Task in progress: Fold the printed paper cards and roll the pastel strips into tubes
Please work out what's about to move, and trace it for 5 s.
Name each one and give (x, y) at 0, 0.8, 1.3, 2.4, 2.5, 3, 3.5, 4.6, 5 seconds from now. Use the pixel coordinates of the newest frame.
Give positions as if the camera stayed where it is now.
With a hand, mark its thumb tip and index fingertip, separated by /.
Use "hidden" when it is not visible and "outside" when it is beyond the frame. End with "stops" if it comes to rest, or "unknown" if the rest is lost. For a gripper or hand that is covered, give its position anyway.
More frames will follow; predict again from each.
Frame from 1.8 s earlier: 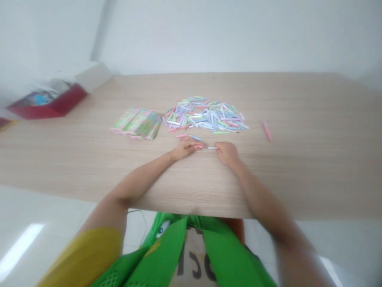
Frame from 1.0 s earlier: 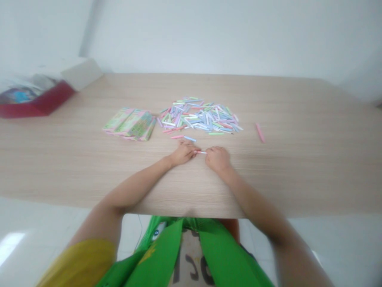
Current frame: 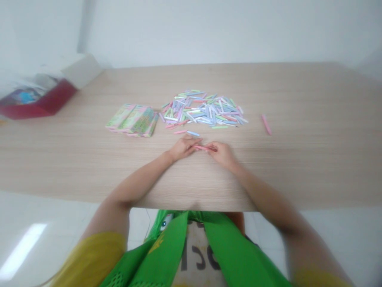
pink pen-like tube: (204, 148) (214, 150) (210, 153) (210, 152) (210, 151) (212, 152) (213, 151) (215, 139) (215, 141)
left hand: (199, 149)/(202, 140) (203, 148)/(209, 142) (207, 150)/(203, 135) (208, 151)/(202, 142) (208, 154)/(203, 135) (205, 150)/(204, 148) (208, 151)/(208, 140) (210, 149)/(211, 156) (210, 147)/(210, 155)
right hand: (206, 151)/(204, 148) (209, 144)/(208, 154) (212, 149)/(210, 156) unknown

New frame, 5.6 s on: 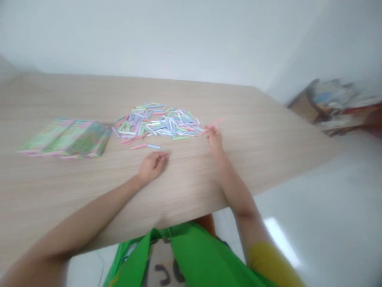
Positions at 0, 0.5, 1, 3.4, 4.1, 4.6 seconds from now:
pink pen-like tube: (211, 128) (226, 135) (222, 131) hidden (219, 130) (219, 130)
left hand: (166, 159)/(168, 155) (164, 162)/(171, 162) stops
right hand: (210, 123)/(205, 127) (223, 136)/(221, 141) (221, 130)/(218, 135) unknown

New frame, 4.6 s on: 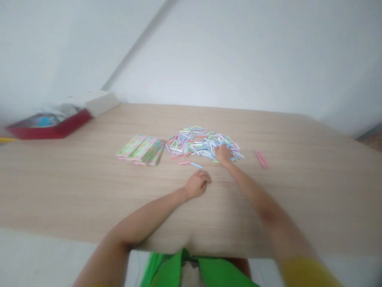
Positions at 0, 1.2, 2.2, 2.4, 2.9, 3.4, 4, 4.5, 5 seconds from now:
blue pen-like tube: hidden (230, 158) (215, 170) (215, 171) (208, 182) (208, 196) (209, 197) (208, 188) (210, 171)
left hand: (203, 183)/(211, 184) (202, 181)/(208, 183) (209, 177)/(204, 178) (209, 178)/(204, 179) (205, 185)/(203, 187) (204, 194)/(201, 197) (202, 194)/(199, 196) (206, 189)/(206, 187) (207, 179)/(205, 175)
right hand: (217, 148)/(221, 149) (225, 158)/(223, 158) (213, 167)/(212, 169) (214, 169)/(212, 171) (205, 186)/(204, 181) (197, 199)/(200, 191) (202, 201)/(200, 194) (207, 190)/(202, 187) (210, 172)/(203, 169)

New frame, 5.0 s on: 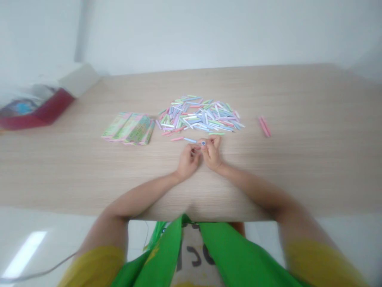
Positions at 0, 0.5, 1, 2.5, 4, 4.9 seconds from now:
blue pen-like tube: (203, 144) (205, 154) (204, 143) (205, 145) (197, 152) (207, 139)
left hand: (201, 153)/(199, 149) (201, 152)/(198, 152) (205, 152)/(199, 153) (201, 150)/(202, 146) (201, 153)/(199, 150) (183, 130)/(186, 130)
right hand: (202, 146)/(196, 143) (201, 154)/(197, 152) (206, 139)/(202, 145) (208, 139)/(209, 144) (200, 147)/(198, 149) (207, 145)/(205, 145)

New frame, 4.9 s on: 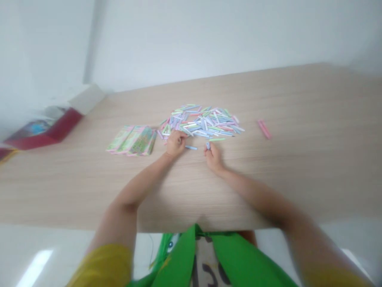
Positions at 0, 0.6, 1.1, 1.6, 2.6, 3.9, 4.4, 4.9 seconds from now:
blue pen-like tube: (208, 146) (209, 146) (208, 146) (208, 145) (216, 141) (206, 149) (206, 150) (204, 154)
left hand: (184, 138)/(187, 139) (196, 137)/(200, 139) (178, 121)/(180, 120) (178, 126)/(180, 128) (194, 140)/(193, 140) (201, 153)/(199, 152) (176, 138)/(180, 143) (187, 137)/(189, 144)
right hand: (208, 151)/(206, 152) (209, 150)/(206, 151) (208, 150)/(206, 151) (209, 150)/(206, 150) (217, 145)/(213, 143) (211, 151)/(209, 150) (207, 152)/(204, 153) (202, 155)/(200, 156)

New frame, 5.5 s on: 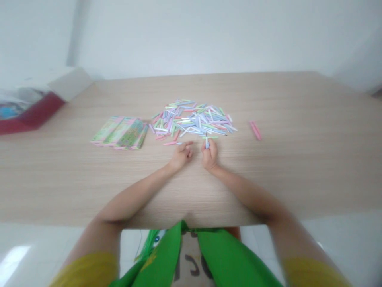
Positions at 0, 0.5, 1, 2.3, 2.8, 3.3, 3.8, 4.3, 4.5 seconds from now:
blue pen-like tube: (207, 146) (195, 149) (196, 152) (206, 144) (206, 144) (207, 144) (207, 144) (202, 146) (199, 148)
thin whitish stick: (207, 140) (189, 146) (189, 148) (205, 139) (204, 139) (206, 139) (205, 139) (198, 141) (195, 144)
right hand: (206, 148)/(200, 147) (194, 152)/(191, 150) (194, 153)/(193, 153) (204, 146)/(201, 147) (204, 145)/(202, 146) (205, 144)/(203, 147) (205, 144)/(202, 146) (201, 148)/(198, 148) (200, 149)/(197, 148)

